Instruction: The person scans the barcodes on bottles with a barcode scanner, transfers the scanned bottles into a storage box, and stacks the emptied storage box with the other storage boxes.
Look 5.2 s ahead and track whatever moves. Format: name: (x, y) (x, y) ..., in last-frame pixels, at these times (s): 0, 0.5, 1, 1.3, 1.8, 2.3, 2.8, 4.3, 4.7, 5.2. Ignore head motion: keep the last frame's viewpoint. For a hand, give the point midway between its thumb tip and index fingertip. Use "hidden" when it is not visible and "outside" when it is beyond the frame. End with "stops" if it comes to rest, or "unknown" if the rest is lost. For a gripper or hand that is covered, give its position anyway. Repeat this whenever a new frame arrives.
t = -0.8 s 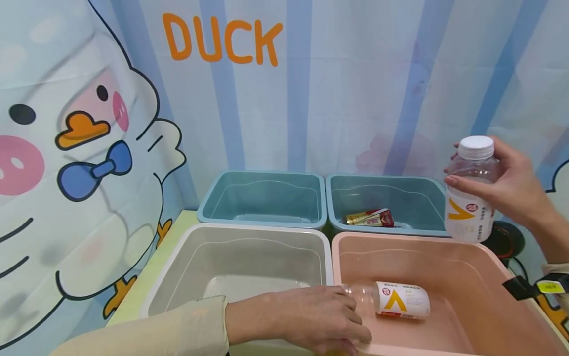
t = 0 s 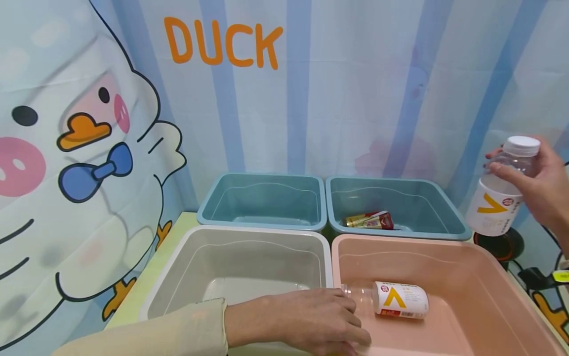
clear bottle with white cap and yellow V label: (502, 189) (507, 190) (512, 199) (510, 210) (505, 222) (503, 228) (501, 230) (494, 185) (455, 174) (396, 169)
right hand: (477, 155) (483, 157) (490, 168) (487, 179) (479, 193) (478, 202) (475, 207) (469, 158) (432, 153) (372, 150)

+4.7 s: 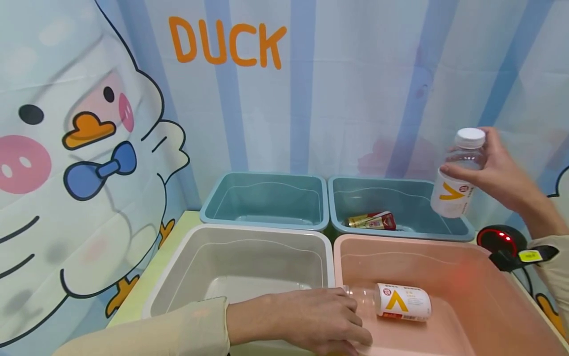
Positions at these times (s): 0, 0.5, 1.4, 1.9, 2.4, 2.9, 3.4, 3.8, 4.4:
clear bottle with white cap and yellow V label: (459, 175) (399, 169) (305, 185) (285, 191) (284, 214) (266, 221) stops
right hand: (435, 153) (375, 150) (277, 178) (260, 188) (259, 190) (277, 191) (305, 205) (327, 231) (351, 269)

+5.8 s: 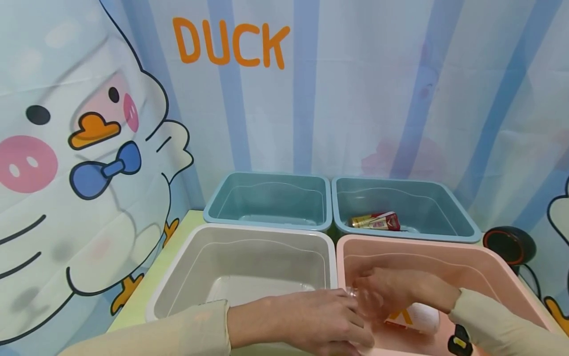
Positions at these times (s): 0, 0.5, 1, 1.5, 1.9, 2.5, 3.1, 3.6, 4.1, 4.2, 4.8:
clear bottle with white cap and yellow V label: (394, 309) (394, 306) (395, 304) (404, 286) (416, 263) (452, 228) (493, 205) (509, 195) (526, 197) (526, 199) (521, 211)

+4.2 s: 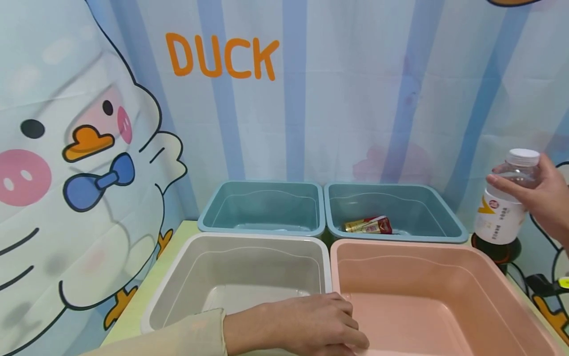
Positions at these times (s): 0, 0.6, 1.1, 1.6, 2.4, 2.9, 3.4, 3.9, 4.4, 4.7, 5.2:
clear bottle with white cap and yellow V label: (507, 199) (503, 211) (497, 223) (498, 229) (504, 211) (498, 193) (453, 176) (393, 177) (341, 187) (320, 194) (294, 200)
right hand: (478, 166) (483, 181) (480, 196) (470, 207) (496, 184) (474, 163) (424, 154) (360, 167) (312, 183) (289, 192) (265, 199)

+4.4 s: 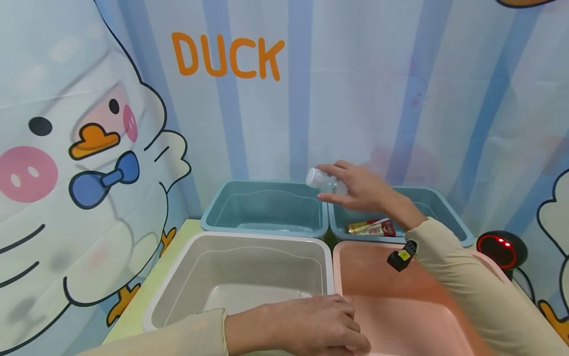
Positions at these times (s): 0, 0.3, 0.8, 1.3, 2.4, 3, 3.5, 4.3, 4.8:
clear bottle with white cap and yellow V label: (345, 189) (323, 195) (297, 201) (288, 202) (266, 227) stops
right hand: (316, 184) (293, 192) (268, 199) (260, 203) (272, 201) (314, 192) (370, 199) (456, 235) (479, 278)

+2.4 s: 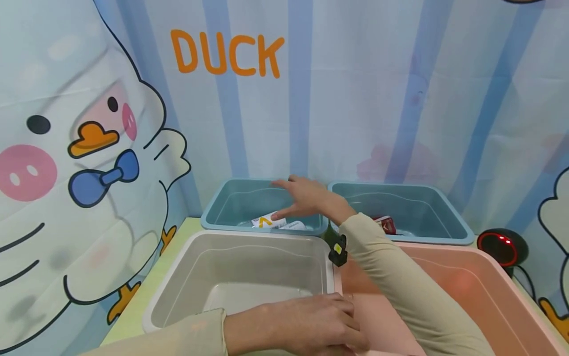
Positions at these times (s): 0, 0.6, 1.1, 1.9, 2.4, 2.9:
left hand: (354, 341) (355, 345) (355, 344) (355, 345) (354, 345) (366, 333)
right hand: (272, 199) (314, 190) (370, 197) (456, 233) (479, 276) (481, 273)

